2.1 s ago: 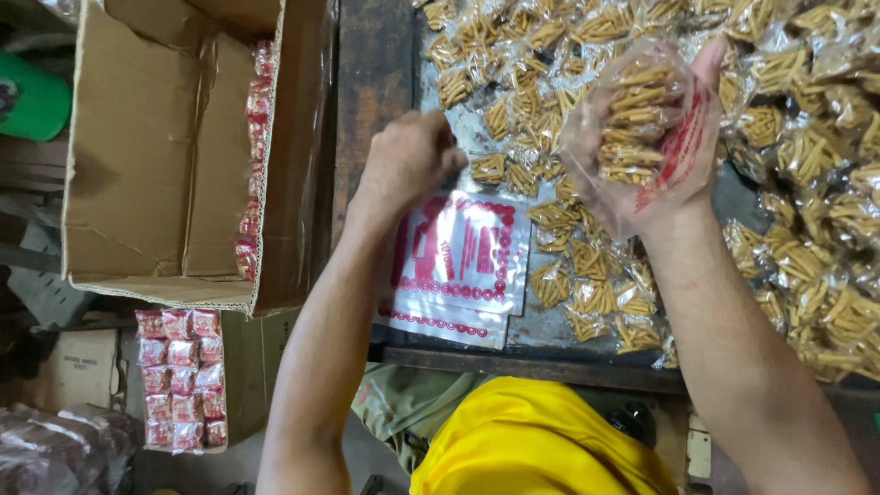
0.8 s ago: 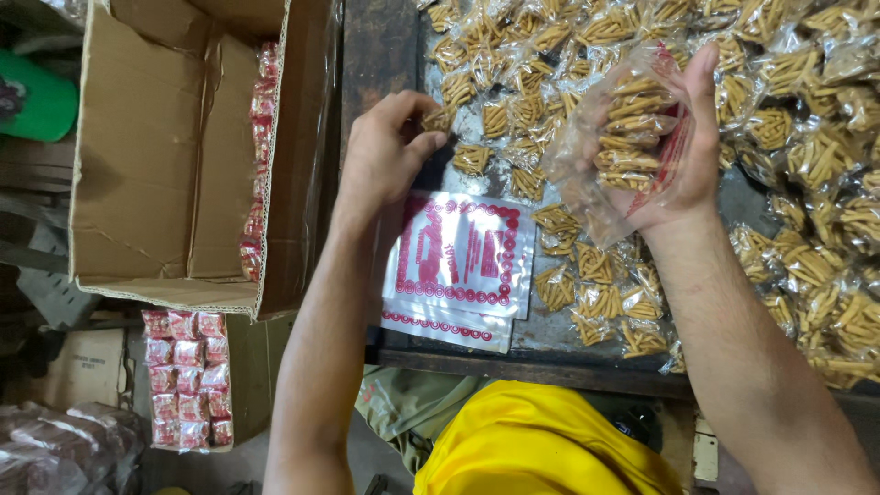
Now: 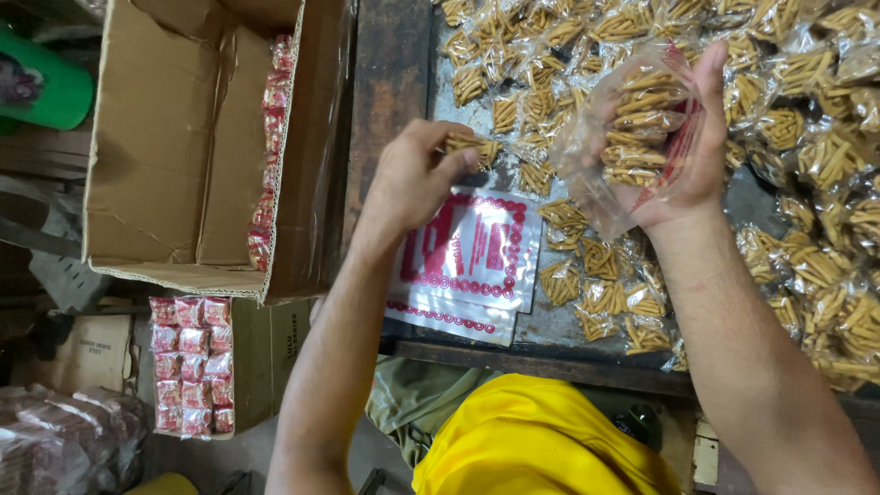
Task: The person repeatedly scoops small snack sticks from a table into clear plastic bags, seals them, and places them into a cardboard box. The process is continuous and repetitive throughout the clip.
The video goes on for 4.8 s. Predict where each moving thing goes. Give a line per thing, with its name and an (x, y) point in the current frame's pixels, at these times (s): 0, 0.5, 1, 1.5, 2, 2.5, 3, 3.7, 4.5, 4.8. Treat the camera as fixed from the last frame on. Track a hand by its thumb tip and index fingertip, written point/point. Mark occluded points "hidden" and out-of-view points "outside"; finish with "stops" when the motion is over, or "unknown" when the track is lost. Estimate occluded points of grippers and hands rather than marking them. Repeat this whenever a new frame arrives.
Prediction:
red-printed clear bag of snack packets: (635, 135) (638, 133) (626, 134) (602, 141) (613, 135) (619, 145) (610, 144) (649, 133) (648, 127) (628, 128)
small packet of snack sticks: (465, 143) (490, 137) (484, 127) (578, 181) hidden hidden hidden hidden hidden hidden
small packet of snack sticks: (481, 157) (496, 142) (489, 132) (580, 187) hidden hidden hidden hidden hidden hidden
small packet of snack sticks: (469, 83) (469, 83) (469, 83) (469, 83) (469, 83) (469, 83) (469, 83) (464, 85) (460, 88) (451, 127)
left hand: (470, 158)/(472, 153) (501, 163)/(481, 144) (491, 157)/(487, 135) (570, 190)/(574, 154) (573, 211)/(591, 169) (569, 228)/(596, 198) (566, 216)/(575, 179) (479, 89)/(488, 74) (458, 104)/(457, 99) (438, 137)/(441, 122)
right hand: (724, 58)/(631, 111) (734, 54)/(633, 86) (729, 56)/(634, 101) (705, 77)/(625, 114) (684, 83)/(620, 78) (703, 86)/(629, 109) (700, 92)/(618, 80) (766, 67)/(656, 66) (758, 57)/(665, 61) (739, 61)/(648, 45)

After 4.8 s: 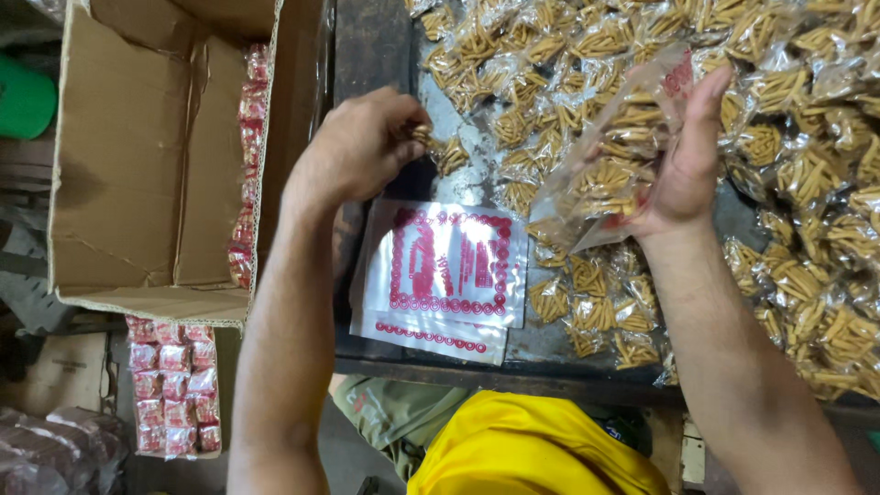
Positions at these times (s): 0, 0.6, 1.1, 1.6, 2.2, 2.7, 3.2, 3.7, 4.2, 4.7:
red-printed clear bag of snack packets: (616, 154) (622, 152) (617, 149) (616, 150) (609, 156) (614, 161) (611, 146) (598, 161) (591, 177) (648, 136)
small packet of snack sticks: (437, 148) (445, 150) (453, 141) (458, 140) (464, 166) (582, 210) (507, 194) hidden hidden hidden
left hand: (424, 158)/(427, 142) (428, 178)/(455, 147) (443, 169)/(439, 162) (456, 165)/(470, 121) (469, 180)/(467, 159) (566, 225)/(584, 189) (524, 241)/(524, 169) (576, 208)/(584, 186) (570, 219)/(589, 183) (525, 127)/(501, 112)
right hand: (726, 95)/(633, 71) (736, 93)/(642, 87) (720, 89)/(633, 105) (727, 90)/(634, 100) (722, 95)/(626, 110) (710, 113)/(628, 134) (723, 99)/(626, 77) (690, 120)/(611, 112) (681, 124)/(603, 146) (752, 96)/(675, 79)

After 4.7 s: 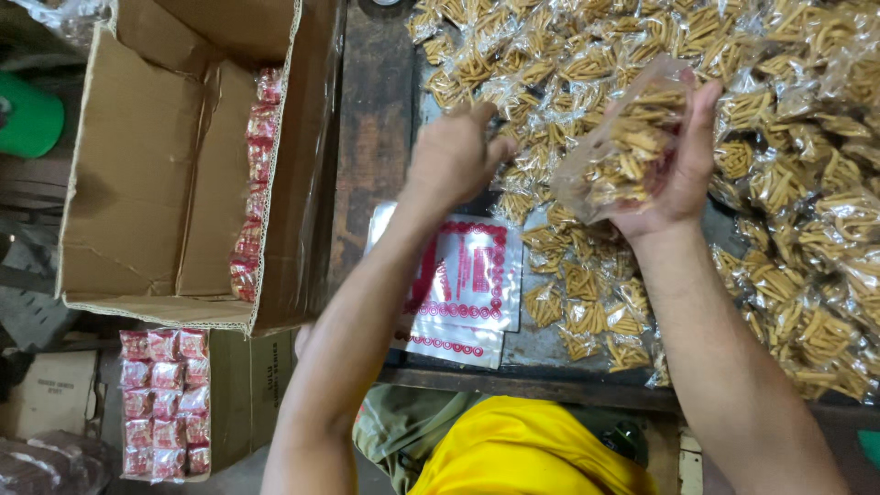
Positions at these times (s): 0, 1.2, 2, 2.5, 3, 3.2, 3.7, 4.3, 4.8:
red-printed clear bag of snack packets: (630, 144) (596, 162) (598, 165) (580, 179) (586, 179) (576, 183) (562, 181) (577, 163) (569, 169)
small packet of snack sticks: hidden (493, 173) (474, 188) hidden hidden hidden hidden hidden hidden
left hand: (519, 141)/(497, 127) (511, 183)/(488, 172) (476, 216)/(488, 154) (572, 210)/(570, 172) (537, 181)/(544, 175) (540, 177)/(539, 186) (542, 187)/(536, 174) (542, 229)/(530, 207) (532, 244)/(532, 223)
right hand: (717, 107)/(652, 96) (681, 115)/(608, 103) (685, 113)/(619, 130) (639, 138)/(589, 156) (649, 166)/(583, 120) (623, 194)/(561, 124) (599, 193)/(551, 127) (609, 174)/(571, 114) (598, 177)/(564, 109)

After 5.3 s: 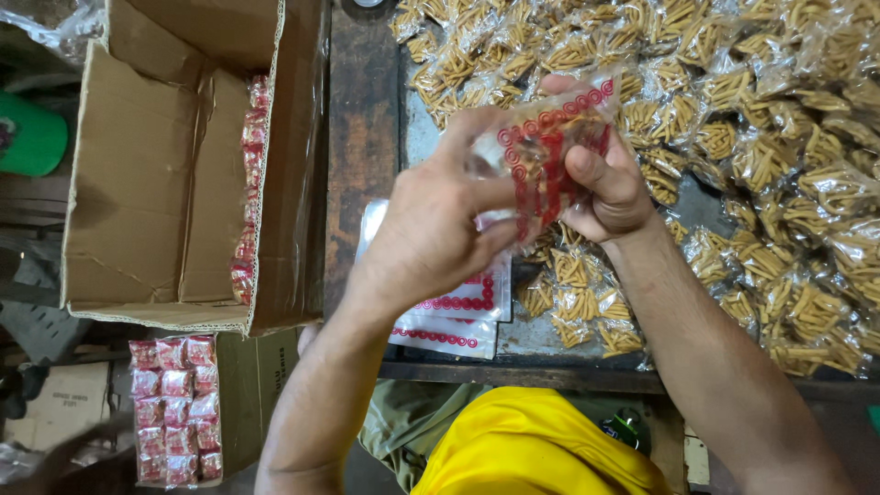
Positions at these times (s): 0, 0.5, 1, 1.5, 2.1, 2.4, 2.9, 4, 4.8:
red-printed clear bag of snack packets: (547, 154) (557, 156) (552, 162) (535, 179) (534, 174) (529, 174) (547, 166) (523, 326) (492, 457)
left hand: (535, 231)/(528, 213) (521, 232)/(505, 231) (488, 220)/(496, 206) (497, 228)/(507, 208) (516, 209)/(510, 193) (507, 182)/(501, 167) (508, 155)/(520, 152) (488, 324)/(506, 311) (474, 469)/(469, 462)
right hand: (574, 165)/(550, 93) (579, 164)/(554, 93) (582, 177)/(554, 90) (548, 238)/(564, 75) (551, 230)/(548, 80) (553, 216)/(534, 93) (568, 190)/(546, 108) (587, 355)/(544, 238) (514, 463)/(506, 441)

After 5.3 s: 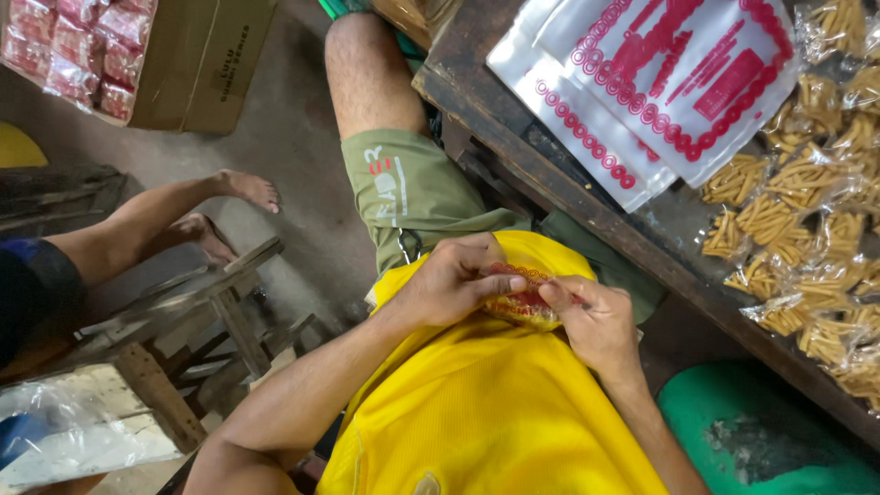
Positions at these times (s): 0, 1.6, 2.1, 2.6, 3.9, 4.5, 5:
red-printed clear bag of snack packets: (525, 296) (524, 280) hidden hidden outside outside outside
empty red-printed clear bag: (682, 66) (682, 66) (682, 66) (682, 66) (682, 66) (700, 43) outside
left hand: (524, 290)/(514, 291) (512, 312)/(518, 266) unknown
right hand: (544, 290)/(545, 296) (533, 321)/(547, 276) (693, 271)/(695, 261) (673, 260)/(669, 258) (664, 244)/(672, 235) (597, 96)/(652, 47) outside

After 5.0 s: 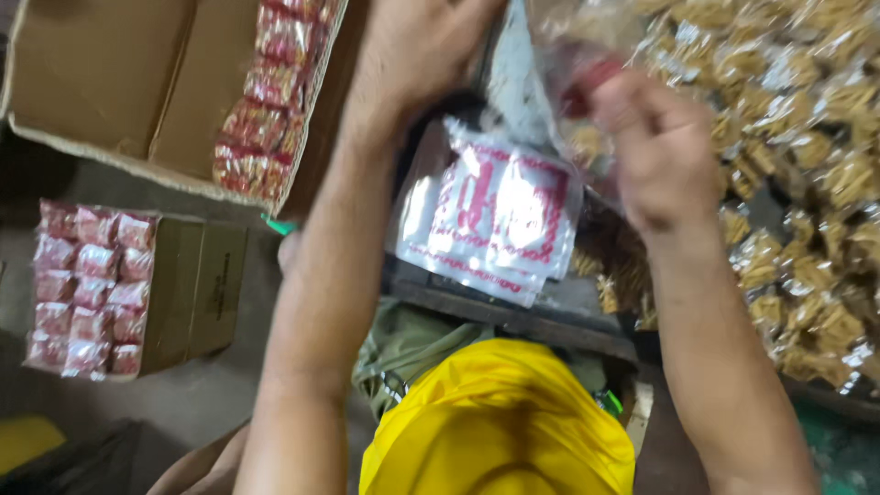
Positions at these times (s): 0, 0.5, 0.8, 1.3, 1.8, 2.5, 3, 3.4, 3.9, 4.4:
empty red-printed clear bag: (584, 89) (584, 68) (581, 66) (569, 62) (588, 23) (690, 55) (823, 82) (768, 92) (739, 103) (745, 99)
small packet of snack sticks: hidden hidden hidden hidden hidden hidden hidden outside outside (509, 40)
right hand: (596, 95)/(580, 104) (698, 34)/(656, 16) (644, 65)/(648, 68) (589, 85)/(573, 82) (565, 110)/(561, 103) (744, 76)/(726, 71) outside (868, 52)/(816, 89) (810, 62)/(775, 41) (813, 61)/(774, 58)

